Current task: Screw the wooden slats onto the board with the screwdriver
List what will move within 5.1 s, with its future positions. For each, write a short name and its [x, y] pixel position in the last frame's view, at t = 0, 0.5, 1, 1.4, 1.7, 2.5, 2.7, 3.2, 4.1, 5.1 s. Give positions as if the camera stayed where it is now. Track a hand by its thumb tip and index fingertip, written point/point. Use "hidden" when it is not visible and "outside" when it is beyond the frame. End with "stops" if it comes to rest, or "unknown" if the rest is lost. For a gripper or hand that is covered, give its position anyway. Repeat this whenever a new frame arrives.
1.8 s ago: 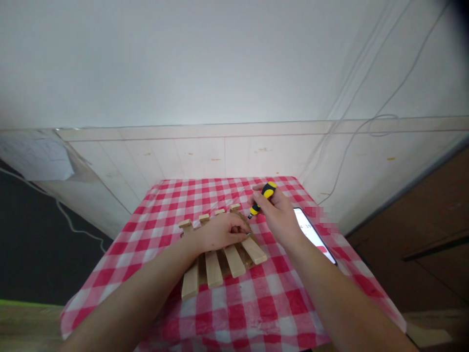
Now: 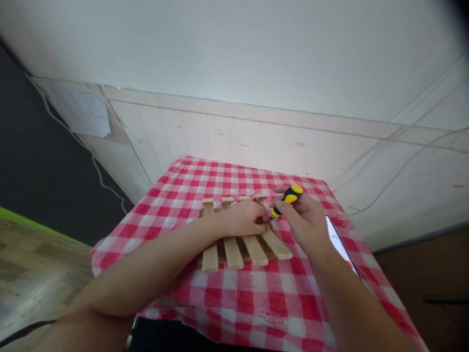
yellow and black screwdriver: [284, 203] [279, 198] [277, 198] [273, 197] [277, 198] [280, 199] [277, 198] [279, 199] [275, 198] [272, 199]
right hand: [274, 200]/[273, 191] [269, 198]/[269, 192] [266, 200]/[265, 199] [270, 201]/[267, 199] [270, 202]/[269, 196] [276, 207]/[271, 196] [272, 207]/[266, 200] [271, 204]/[268, 198] [270, 203]/[268, 199] [267, 208]/[265, 199]

